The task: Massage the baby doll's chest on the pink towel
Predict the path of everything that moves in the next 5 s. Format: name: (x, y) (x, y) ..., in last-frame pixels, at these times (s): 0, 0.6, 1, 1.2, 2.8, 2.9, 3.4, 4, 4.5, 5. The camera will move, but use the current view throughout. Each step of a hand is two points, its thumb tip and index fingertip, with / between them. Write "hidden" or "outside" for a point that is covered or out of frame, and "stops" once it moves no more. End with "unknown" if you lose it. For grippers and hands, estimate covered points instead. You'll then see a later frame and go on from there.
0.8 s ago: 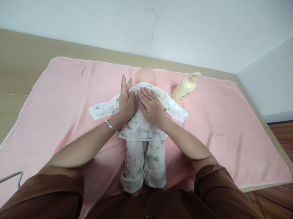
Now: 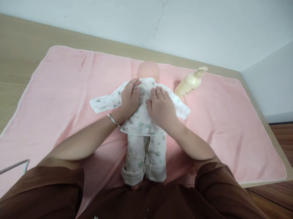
left hand: (137, 87)/(140, 80) (137, 88)/(140, 83) (145, 91)/(144, 82) (144, 89)/(142, 82) unknown
right hand: (148, 100)/(151, 88) (143, 104)/(138, 93) (151, 91)/(156, 81) (146, 101)/(147, 89) (148, 99)/(148, 88) (149, 96)/(149, 86) (151, 91)/(154, 81) (151, 92)/(154, 83) (152, 92)/(152, 84) (152, 92)/(151, 83)

